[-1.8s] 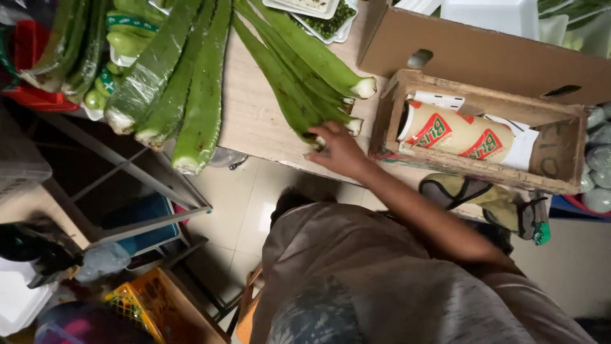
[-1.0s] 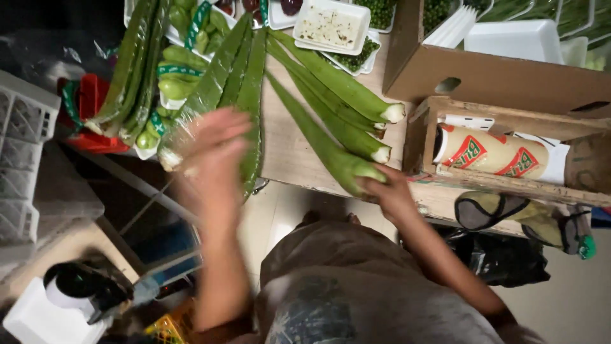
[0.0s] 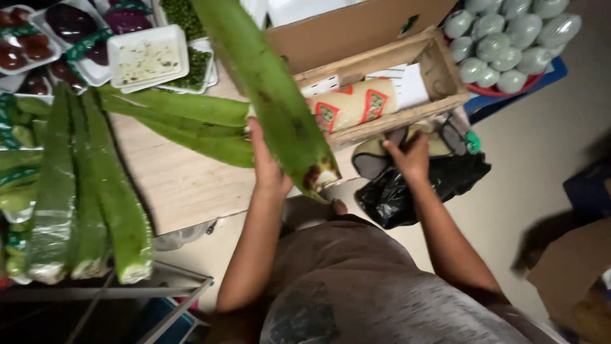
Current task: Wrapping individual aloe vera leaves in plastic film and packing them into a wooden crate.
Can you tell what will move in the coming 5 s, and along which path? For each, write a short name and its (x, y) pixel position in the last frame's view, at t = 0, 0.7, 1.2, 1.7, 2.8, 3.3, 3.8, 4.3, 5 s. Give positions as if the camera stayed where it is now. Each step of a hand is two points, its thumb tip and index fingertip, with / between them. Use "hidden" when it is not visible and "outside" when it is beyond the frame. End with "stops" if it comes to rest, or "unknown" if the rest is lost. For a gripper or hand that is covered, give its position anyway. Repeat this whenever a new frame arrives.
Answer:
aloe leaf with brown-stained base: (263, 86) (378, 52) (372, 93) (350, 124) (288, 86) (276, 46) (219, 49) (264, 44) (333, 105)
olive and grey cloth: (411, 148) (406, 129) (400, 57) (367, 35) outside (287, 43) (285, 130) (329, 75) outside
left hand: (253, 117)/(294, 99) (354, 68)/(366, 55) (369, 119)/(355, 83) (328, 167)/(326, 115) (253, 113)/(303, 113) (254, 76)/(278, 67) (212, 59)/(201, 44) (276, 75)/(240, 45) (302, 169)/(296, 131)
right hand: (387, 142)/(414, 131) (408, 136)/(409, 110) (410, 26)/(405, 11) (368, 12)/outside outside (301, 81)/(273, 15) (310, 168)/(285, 130) (340, 109)/(341, 96) outside

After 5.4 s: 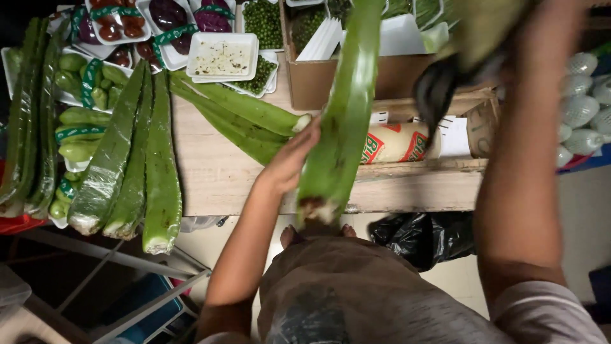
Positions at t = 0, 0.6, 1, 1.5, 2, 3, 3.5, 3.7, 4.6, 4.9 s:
aloe leaf with brown-stained base: (347, 115) (319, 64) (336, 92) (303, 56) (293, 56) (395, 149) (388, 152) (372, 149) (327, 70) (297, 66)
olive and grey cloth: (404, 63) (328, 126) (344, 49) (331, 146) (347, 172) (439, 74) (463, 62) (526, 39) (341, 98) (322, 148)
left hand: (318, 132)/(320, 115) (286, 62)/(297, 43) (309, 68)/(316, 49) (274, 46)/(268, 35) (264, 40)/(249, 32) (367, 179)/(377, 136) (347, 186)/(357, 150) (338, 182)/(345, 149) (310, 74)/(328, 70) (281, 66)/(308, 57)

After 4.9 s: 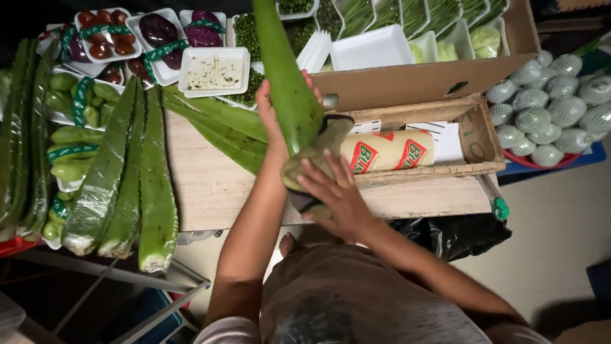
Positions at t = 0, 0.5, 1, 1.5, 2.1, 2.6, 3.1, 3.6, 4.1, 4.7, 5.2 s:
aloe leaf with brown-stained base: (286, 81) (323, 92) (293, 73) (290, 77) (319, 75) (329, 83) (373, 110) (385, 134) (314, 127) (356, 136) (365, 138)
olive and grey cloth: (315, 162) (336, 64) (342, 139) (393, 141) (373, 142) (413, 103) (398, 101) (449, 66) outside (435, 194) (442, 199)
left hand: (270, 82)/(298, 72) (317, 79)/(326, 63) (270, 65)/(296, 35) (251, 54)/(291, 38) (299, 78)/(282, 53) (312, 84)/(306, 62) (365, 142)/(363, 93) (336, 179)/(339, 138) (289, 154)/(282, 123) (318, 115)/(374, 103) (346, 123)/(346, 123)
right hand: (301, 215)/(297, 175) (324, 61)/(336, 17) (340, 159)/(352, 131) (414, 164)/(426, 143) (364, 136)/(366, 117) (437, 95)/(416, 92) (383, 84)/(395, 77) (480, 25)/(463, 28) outside (442, 198)/(437, 201) (473, 199)/(470, 197)

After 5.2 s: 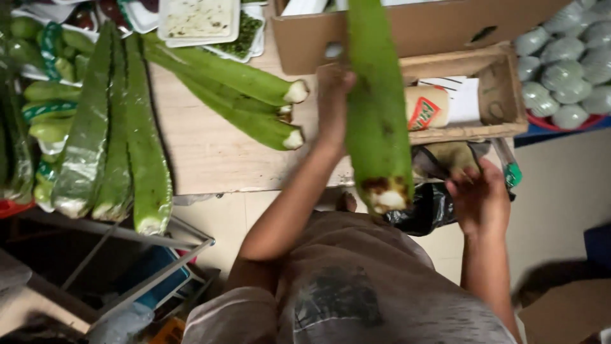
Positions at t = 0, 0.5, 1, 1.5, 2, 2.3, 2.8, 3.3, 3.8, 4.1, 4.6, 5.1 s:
aloe leaf with brown-stained base: (374, 96) (384, 95) (397, 87) (390, 74) (301, 96) (253, 117) (232, 146) (253, 147) (246, 137) stops
aloe leaf with white base: (243, 119) (243, 119) (241, 113) (217, 133) (169, 131) (160, 132) (149, 135) (170, 109) (229, 71) (346, 56) (472, 59) (493, 85)
olive and grey cloth: (451, 160) (451, 160) (451, 160) (451, 160) (451, 160) (451, 160) (451, 160) (451, 160) (441, 161) (447, 161) (452, 115) (433, 113)
left hand: (352, 77)/(352, 77) (322, 86)/(321, 78) (240, 113)/(228, 115) (212, 137)/(202, 138) (174, 149)/(168, 141) (161, 144)/(153, 137) (144, 151)/(136, 146) (165, 119)/(160, 112) (203, 83)/(247, 63) (303, 57)/(351, 51) (435, 109)/(431, 55) (436, 132)/(442, 87)
right hand: (487, 165)/(484, 163) (387, 145)/(384, 122) (394, 132)/(401, 112) (381, 125)/(391, 106) (321, 146)/(328, 120) (289, 161)/(285, 133) (267, 165)/(264, 142) (284, 161)/(277, 140) (433, 176)/(460, 153) (486, 163)/(485, 166) (469, 141)/(472, 103) (436, 107)/(435, 99)

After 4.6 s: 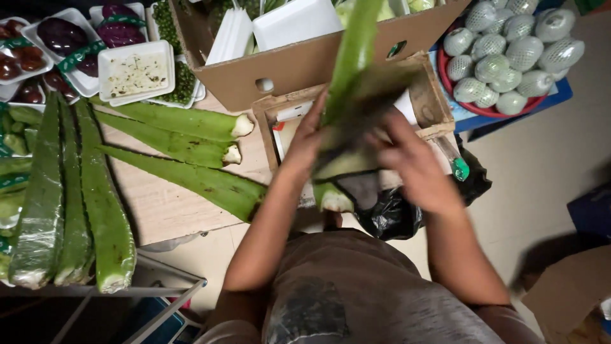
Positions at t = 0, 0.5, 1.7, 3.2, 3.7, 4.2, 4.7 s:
aloe leaf with white base: (344, 91) (384, 105) (351, 146) (310, 44) (276, 39) (317, 70) (269, 35)
olive and grey cloth: (363, 134) (362, 129) (449, 32) (324, 161) (351, 160) (342, 13) (295, 84)
left hand: (348, 130)/(337, 82) (364, 148)/(361, 107) (325, 183)/(331, 134) (293, 38)/(282, 18) (240, 34)/(294, 24) (311, 61)/(310, 30) (252, 48)/(249, 14)
right hand: (383, 155)/(382, 119) (363, 124)/(365, 115) (425, 44)/(401, 39) (315, 137)/(311, 130) (352, 142)/(350, 150) (329, 16)/(328, 39) (286, 125)/(282, 112)

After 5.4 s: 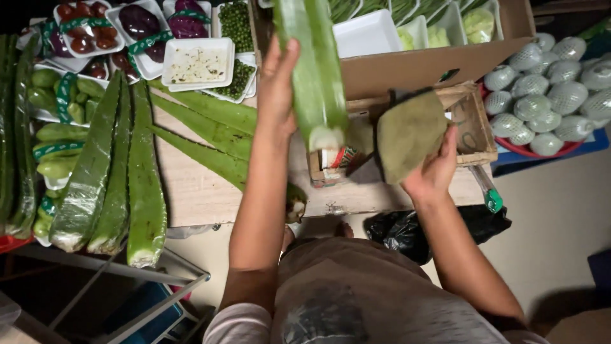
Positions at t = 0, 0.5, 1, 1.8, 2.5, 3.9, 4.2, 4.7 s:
aloe leaf with white base: (310, 62) (397, 83) (442, 79) (423, 83) (438, 124) (375, 112) (389, 102) (358, 68)
olive and grey cloth: (406, 134) (348, 193) (365, 157) (418, 145) (406, 144) (485, 66) (449, 56) (360, 170)
left hand: (295, 43)/(289, 24) (390, 108)/(373, 80) (353, 172)/(350, 157) (376, 151)/(361, 148) (377, 203)/(381, 138) (361, 153)/(355, 115) (376, 136)/(362, 104) (356, 83)/(338, 54)
right hand: (454, 127)/(421, 114) (416, 122)/(375, 111) (410, 129)/(414, 112) (393, 133)/(408, 121) (430, 124)/(398, 120) (562, 46)/(510, 17) (447, 60)/(395, 53) (342, 157)/(346, 136)

